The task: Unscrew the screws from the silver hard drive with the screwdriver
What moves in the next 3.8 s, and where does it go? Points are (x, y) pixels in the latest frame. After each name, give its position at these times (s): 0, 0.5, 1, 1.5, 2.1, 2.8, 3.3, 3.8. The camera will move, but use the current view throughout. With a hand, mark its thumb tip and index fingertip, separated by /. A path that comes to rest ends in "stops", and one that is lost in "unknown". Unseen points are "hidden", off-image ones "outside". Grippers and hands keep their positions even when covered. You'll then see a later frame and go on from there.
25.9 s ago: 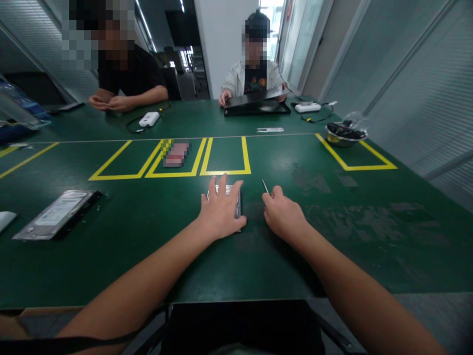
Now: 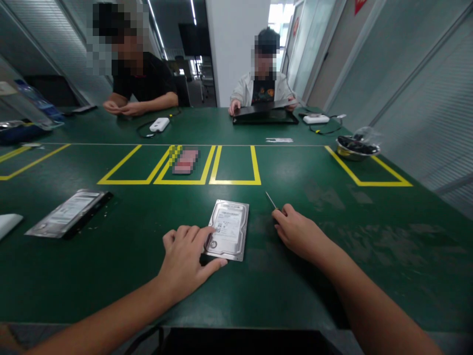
left hand: (222, 259)/(215, 234) (202, 254)/(206, 233) unknown

